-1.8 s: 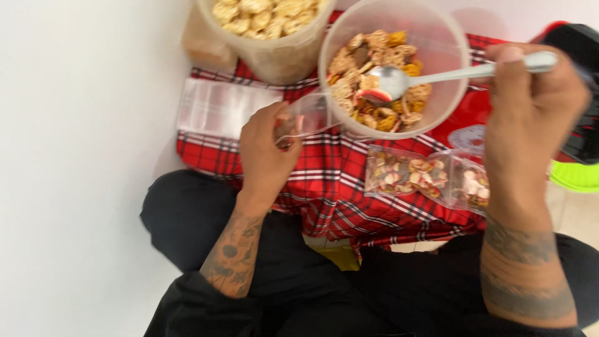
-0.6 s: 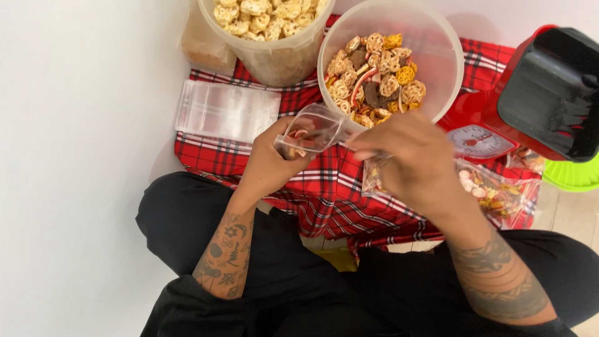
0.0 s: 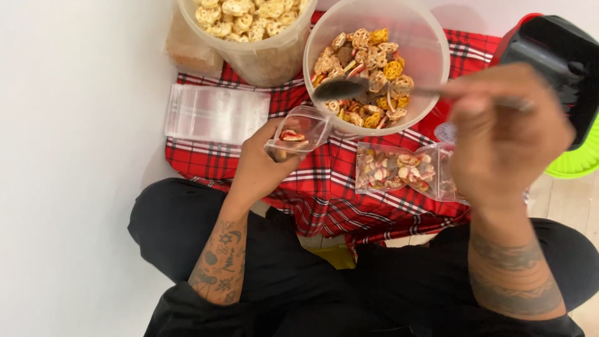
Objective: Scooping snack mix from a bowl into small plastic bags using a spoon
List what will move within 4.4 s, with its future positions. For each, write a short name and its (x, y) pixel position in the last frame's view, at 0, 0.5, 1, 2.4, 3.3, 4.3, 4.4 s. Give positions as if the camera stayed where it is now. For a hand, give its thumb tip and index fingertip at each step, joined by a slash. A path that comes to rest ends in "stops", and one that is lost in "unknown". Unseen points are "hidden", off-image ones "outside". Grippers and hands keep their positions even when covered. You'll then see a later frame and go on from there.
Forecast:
metal spoon: (412, 91) (389, 116) hidden hidden hidden hidden hidden
small clear zip bag of snack mix: (296, 135) (294, 134) (351, 175) (587, 136) (597, 138) (353, 196) (349, 196)
left hand: (300, 155)/(303, 131) (306, 154)/(302, 126) (374, 210)/(361, 172) (548, 178)/outside (556, 141)/outside (361, 234)/(356, 187) (348, 227)/(355, 178)
right hand: (471, 93)/(455, 90) (394, 136)/(390, 115) outside outside outside (376, 203)/(369, 192) (371, 203)/(364, 198)

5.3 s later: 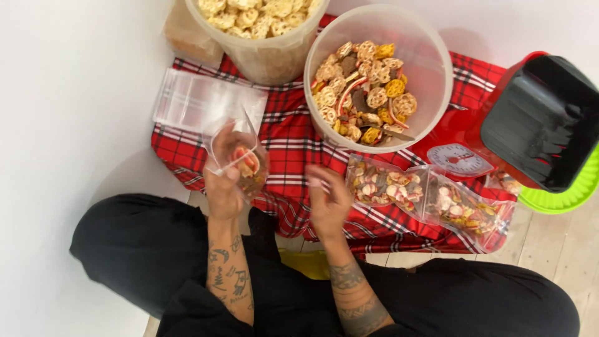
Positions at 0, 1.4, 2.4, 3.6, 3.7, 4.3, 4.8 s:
metal spoon: (387, 132) (416, 121) (334, 176) (334, 175) (332, 175) (322, 175) (333, 175)
small clear zip bag of snack mix: (239, 156) (292, 156) (303, 165) (303, 166) (308, 167) (300, 160) (301, 161)
left hand: (240, 171)/(235, 124) (317, 177)/(284, 131) (323, 186)/(288, 135) (316, 177)/(298, 155) (315, 181)/(303, 152) (308, 171)/(294, 143) (314, 181)/(292, 153)
right hand: (310, 178)/(309, 168) (459, 117)/(442, 115) (351, 191)/(338, 183) (352, 177)/(345, 174) (335, 173)/(329, 175) (317, 190)/(315, 179) (334, 186)/(334, 174)

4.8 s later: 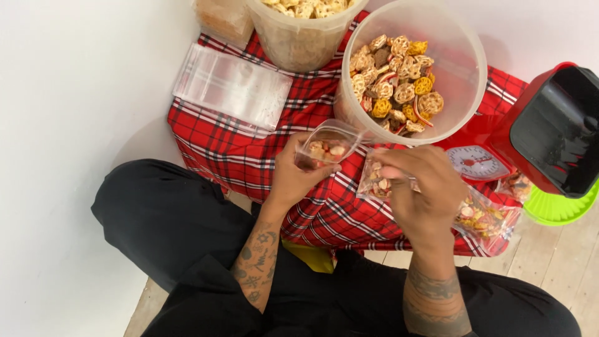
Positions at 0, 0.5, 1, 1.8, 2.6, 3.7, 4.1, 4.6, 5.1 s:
metal spoon: (367, 161) (396, 154) (377, 154) (478, 86) (422, 85) (405, 105) (408, 92) (400, 99) (434, 101)
small clear zip bag of snack mix: (328, 148) (335, 168) (328, 160) (308, 138) (309, 130) (311, 137) (310, 138) (315, 138) (318, 138)
left hand: (339, 169)/(319, 139) (321, 162)/(330, 156) (304, 145)/(321, 157) (327, 151)/(310, 129) (337, 147)/(312, 123) (337, 152)/(312, 127) (335, 152)/(309, 126) (338, 152)/(314, 126) (340, 153)/(316, 128)
right hand: (378, 168)/(376, 157) (437, 162)/(420, 154) (395, 163)/(378, 157) (501, 88)/(490, 82) (420, 89)/(419, 88) (417, 107)/(415, 105) (405, 103)/(405, 96) (414, 105)/(406, 104) (481, 104)/(472, 94)

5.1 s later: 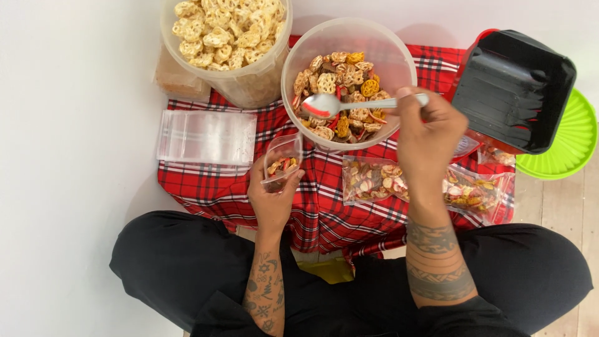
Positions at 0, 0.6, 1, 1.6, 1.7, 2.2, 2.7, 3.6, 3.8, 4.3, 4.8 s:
metal spoon: (363, 105) (339, 139) (312, 153) (285, 173) (284, 175) (292, 175) (315, 162) (357, 97) (345, 101) (362, 104) (374, 96)
small clear zip bag of snack mix: (282, 163) (281, 166) (285, 168) (271, 167) (270, 166) (277, 167) (272, 166) (280, 166) (280, 166) (276, 162) (284, 166)
left hand: (306, 171)/(278, 154) (300, 178)/(279, 153) (305, 181)/(273, 152) (296, 171)/(282, 156) (286, 170)/(275, 154) (306, 173)/(277, 149) (303, 171)/(271, 151) (305, 169)/(275, 150) (307, 170)/(277, 151) (298, 172)/(277, 152) (311, 183)/(278, 156)
right hand: (404, 96)/(392, 89) (354, 135)/(348, 133) (324, 156)/(319, 156) (296, 171)/(283, 173) (295, 171)/(278, 176) (293, 177)/(290, 179) (322, 159)/(307, 160) (362, 104)/(359, 98) (357, 108)/(353, 103) (399, 93)/(387, 89) (420, 79)/(405, 76)

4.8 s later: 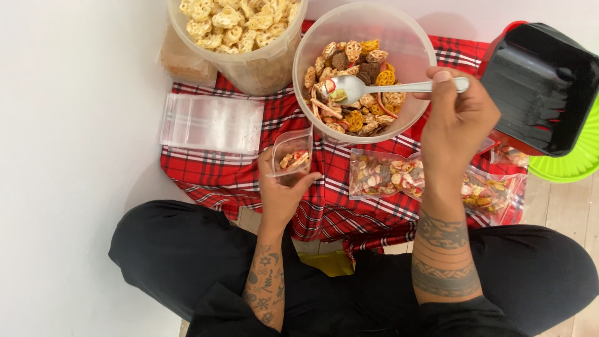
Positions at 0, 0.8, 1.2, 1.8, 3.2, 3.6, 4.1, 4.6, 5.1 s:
metal spoon: (393, 89) (302, 168) (302, 167) (306, 156) (370, 95) (359, 108) (389, 91) (393, 115) (338, 162)
small clear zip bag of snack mix: (292, 157) (292, 155) (292, 155) (288, 153) (293, 165) (295, 164) (279, 162) (296, 161) (302, 162)
left hand: (319, 177)/(287, 147) (302, 168)/(282, 144) (299, 166)/(276, 142) (303, 166)/(276, 143) (326, 174)/(300, 145) (319, 171)/(304, 146) (304, 169)/(279, 149) (312, 170)/(295, 147) (319, 178)/(293, 157)
right hand: (445, 73)/(429, 69) (321, 165)/(299, 169) (323, 161)/(300, 165) (321, 155)/(308, 162) (378, 102)/(374, 101) (365, 108)/(358, 103) (427, 83)/(417, 80) (448, 97)/(432, 91) (354, 159)/(347, 162)

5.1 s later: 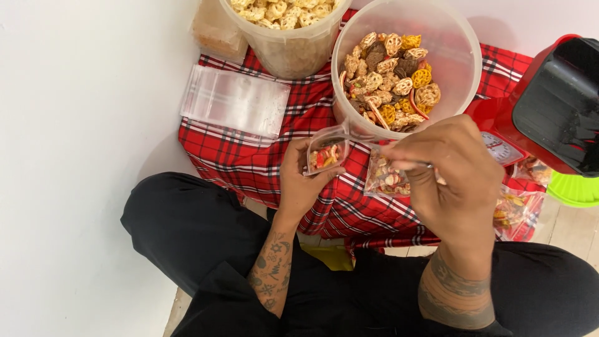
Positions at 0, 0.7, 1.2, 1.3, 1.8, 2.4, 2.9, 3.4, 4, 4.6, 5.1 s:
metal spoon: (379, 153) (353, 153) (344, 154) (364, 149) (371, 153) (392, 150) (386, 165) (442, 103) (411, 122) stops
small clear zip bag of snack mix: (327, 152) (324, 147) (315, 145) (313, 144) (320, 158) (328, 164) (329, 169) (312, 165) (331, 173) outside outside
left hand: (342, 169)/(318, 145) (334, 164)/(318, 140) (328, 161)/(308, 133) (323, 161)/(299, 130) (318, 174)/(308, 147) (301, 157)/(311, 159) (299, 155)/(310, 165) (284, 153)/(296, 149) (305, 162)/(313, 153) outside/(581, 210) outside
right hand: (398, 150)/(387, 153) (389, 151)/(352, 148) (368, 153)/(344, 156) (388, 144)/(374, 158) (411, 161)/(377, 158) (418, 142)/(402, 145) (426, 170)/(387, 169) (474, 104)/(460, 99) (428, 169)/(439, 126) outside outside

